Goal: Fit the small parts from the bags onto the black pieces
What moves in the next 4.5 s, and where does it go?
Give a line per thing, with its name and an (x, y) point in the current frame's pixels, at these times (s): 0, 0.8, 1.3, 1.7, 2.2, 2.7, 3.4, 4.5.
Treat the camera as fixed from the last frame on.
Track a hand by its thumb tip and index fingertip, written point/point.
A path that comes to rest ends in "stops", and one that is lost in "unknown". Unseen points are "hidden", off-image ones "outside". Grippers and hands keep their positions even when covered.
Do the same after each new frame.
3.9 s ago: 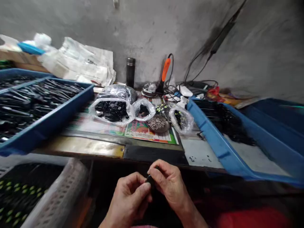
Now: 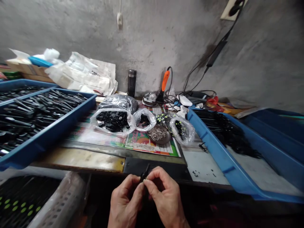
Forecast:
long black plastic piece: (144, 175) (150, 176) (151, 180) (152, 183) (155, 197) (154, 192) (152, 187) (153, 193)
right hand: (146, 179)/(149, 184) (144, 178)/(147, 184) (149, 182)/(151, 190) (149, 185)/(149, 190) (157, 177)/(153, 191) (157, 176)/(153, 188) (152, 188)/(149, 185) (154, 179)/(151, 186)

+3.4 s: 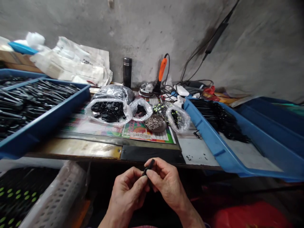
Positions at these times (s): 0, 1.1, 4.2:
right hand: (147, 171)/(145, 169) (149, 162)/(147, 169) (173, 124)/(175, 122)

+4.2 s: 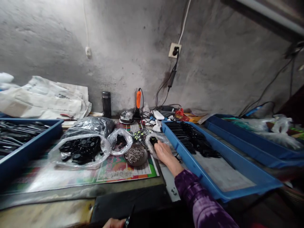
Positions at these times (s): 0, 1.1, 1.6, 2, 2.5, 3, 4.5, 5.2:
small black part with green dot: hidden hidden (160, 167) (153, 192) (143, 222) outside outside outside
right hand: (154, 151)/(156, 148) (153, 146)/(156, 149) (157, 167)/(157, 165) (152, 194)/(149, 190) (143, 223)/(139, 226) outside outside outside

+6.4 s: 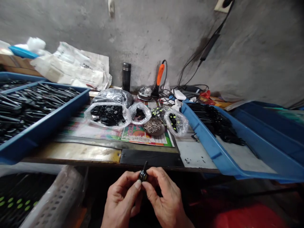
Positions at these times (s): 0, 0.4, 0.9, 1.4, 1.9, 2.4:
right hand: (148, 180)/(146, 175) (147, 172)/(148, 171) (150, 166)/(151, 153) (143, 171)/(147, 154) (145, 172)/(149, 153) (141, 176)/(143, 180)

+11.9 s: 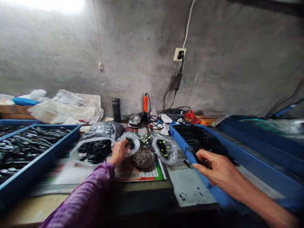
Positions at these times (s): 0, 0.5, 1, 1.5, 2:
long black plastic piece: (197, 158) (158, 187) (141, 213) (135, 219) (133, 227)
small black plastic cap: (128, 144) (124, 166) (121, 193) (124, 201) (125, 204)
left hand: (131, 146)/(129, 145) (131, 173)/(129, 174) (130, 199)/(128, 202) (134, 210)/(131, 209) (133, 214)/(131, 214)
right hand: (193, 163)/(202, 167) (153, 191)/(159, 198) (135, 224)/(144, 227) outside outside

